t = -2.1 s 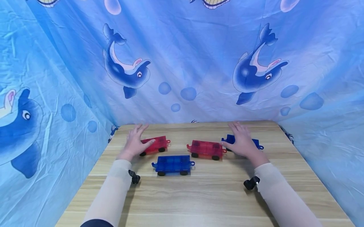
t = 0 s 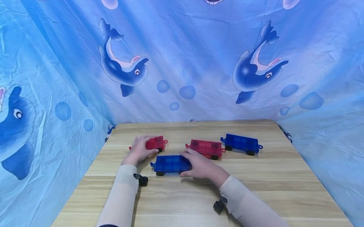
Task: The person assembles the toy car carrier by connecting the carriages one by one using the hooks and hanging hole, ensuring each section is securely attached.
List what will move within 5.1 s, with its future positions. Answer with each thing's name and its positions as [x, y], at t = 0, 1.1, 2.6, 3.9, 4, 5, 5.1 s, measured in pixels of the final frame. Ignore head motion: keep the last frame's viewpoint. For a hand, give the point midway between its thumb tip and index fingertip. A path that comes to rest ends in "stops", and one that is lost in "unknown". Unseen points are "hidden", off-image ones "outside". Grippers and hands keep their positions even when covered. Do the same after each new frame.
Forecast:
red toy carriage: [150, 145] [145, 144] [145, 151] [138, 153] [138, 153] [134, 152] [134, 152]
blue toy carriage: [172, 165] [178, 156] [179, 153] [173, 153] stops
left hand: [152, 144] [147, 144] [148, 150] [139, 153] [138, 153] [166, 142] [168, 142]
right hand: [176, 165] [182, 159] [183, 155] [179, 153] [179, 153] [193, 144] [194, 143]

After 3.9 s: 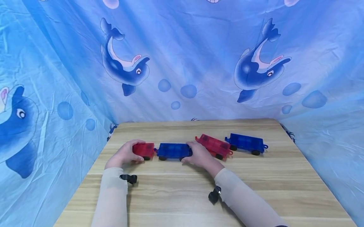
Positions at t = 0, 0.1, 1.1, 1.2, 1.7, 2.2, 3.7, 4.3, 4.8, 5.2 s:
red toy carriage: [214, 146] [214, 146] [214, 146] [214, 146] [213, 144] [213, 145] [210, 148] [209, 149] [208, 149] [206, 150]
left hand: [140, 152] [140, 152] [168, 141] [170, 141] [179, 146] [182, 150] [179, 148] [179, 147] unknown
right hand: [180, 152] [180, 152] [195, 142] [196, 142] [201, 141] [205, 143] [204, 148] [202, 150] stops

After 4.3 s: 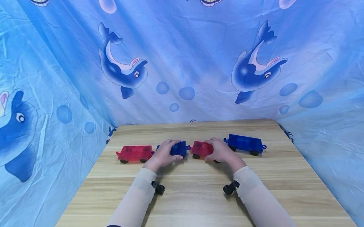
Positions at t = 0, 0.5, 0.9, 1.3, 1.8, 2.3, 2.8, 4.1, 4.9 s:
red toy carriage: [135, 154] [135, 154] [135, 154] [133, 154] [128, 154] [121, 154] stops
blue toy carriage: [172, 150] [171, 150] [170, 150] [169, 151] [165, 152] [158, 153] stops
red toy carriage: [208, 151] [207, 151] [205, 152] [205, 151] [202, 150] [194, 151] stops
right hand: [201, 151] [200, 151] [199, 152] [200, 152] [201, 150] [199, 150] [201, 149] [232, 137] [235, 142]

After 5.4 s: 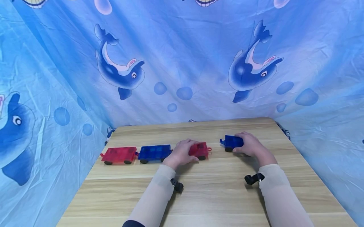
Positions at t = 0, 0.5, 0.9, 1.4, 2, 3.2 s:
blue toy carriage: [155, 153] [155, 153] [155, 153] [155, 153] [155, 153] [162, 151]
red toy carriage: [192, 151] [192, 150] [192, 150] [193, 149] [193, 149] [199, 148]
blue toy carriage: [241, 144] [238, 147] [235, 148] [231, 148] [230, 149] [236, 148]
right hand: [232, 143] [230, 145] [227, 147] [223, 148] [221, 148] [228, 147]

